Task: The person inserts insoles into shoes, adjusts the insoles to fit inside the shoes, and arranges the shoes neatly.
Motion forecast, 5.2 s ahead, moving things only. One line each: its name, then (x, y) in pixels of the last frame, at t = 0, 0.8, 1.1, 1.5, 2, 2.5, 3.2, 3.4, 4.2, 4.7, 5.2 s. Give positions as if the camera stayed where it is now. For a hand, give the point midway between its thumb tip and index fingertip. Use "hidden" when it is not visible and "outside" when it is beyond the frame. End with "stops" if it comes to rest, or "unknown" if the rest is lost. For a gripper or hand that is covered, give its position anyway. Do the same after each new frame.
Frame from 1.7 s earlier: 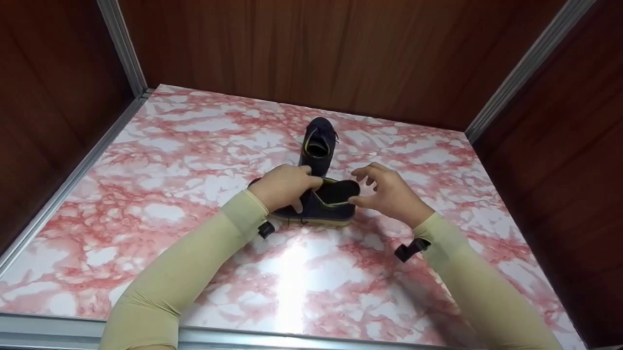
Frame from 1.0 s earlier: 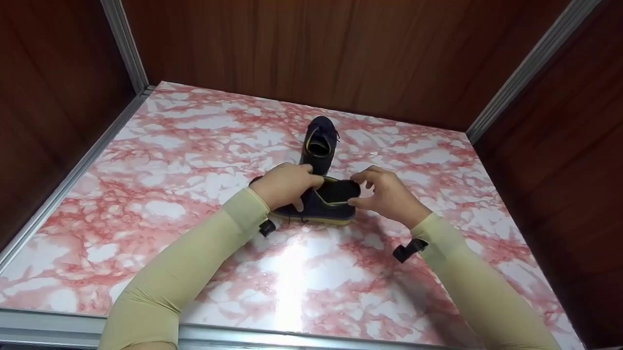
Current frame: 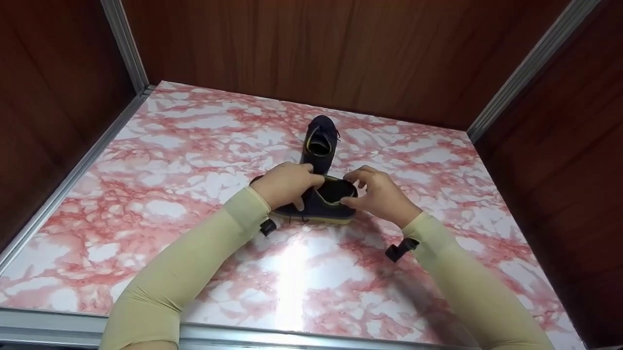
right hand: (347, 188) (344, 187) (344, 186) (343, 186) (343, 198) stops

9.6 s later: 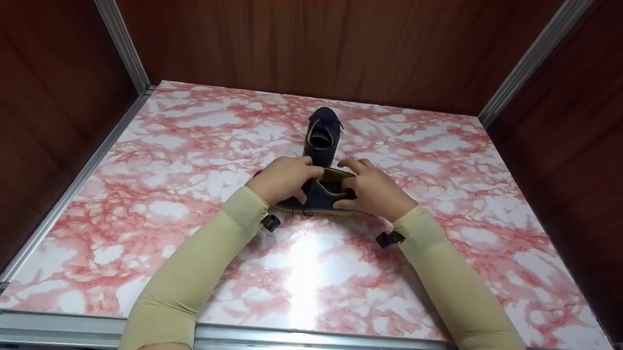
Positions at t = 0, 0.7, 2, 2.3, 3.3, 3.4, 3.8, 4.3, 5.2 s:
left hand: (317, 189) (316, 190) (317, 189) (317, 189) (314, 175) (316, 176) (326, 180) (324, 177) (321, 168)
right hand: (343, 196) (332, 197) (341, 198) (344, 201) (328, 212) (329, 211) (322, 210) (316, 197) (337, 172)

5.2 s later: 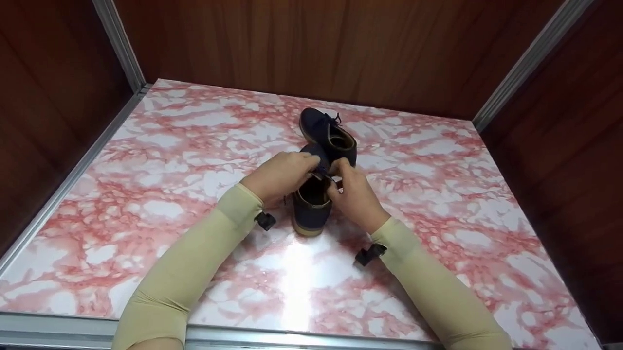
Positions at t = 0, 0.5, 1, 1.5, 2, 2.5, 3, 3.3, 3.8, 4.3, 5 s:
left hand: (319, 169) (317, 170) (316, 178) (318, 182) (322, 171) (311, 167) (317, 170) (315, 180) (319, 181) (314, 165) (315, 165)
right hand: (334, 174) (328, 174) (321, 173) (331, 171) (324, 175) (336, 178) (317, 173) (325, 170) (335, 170) stops

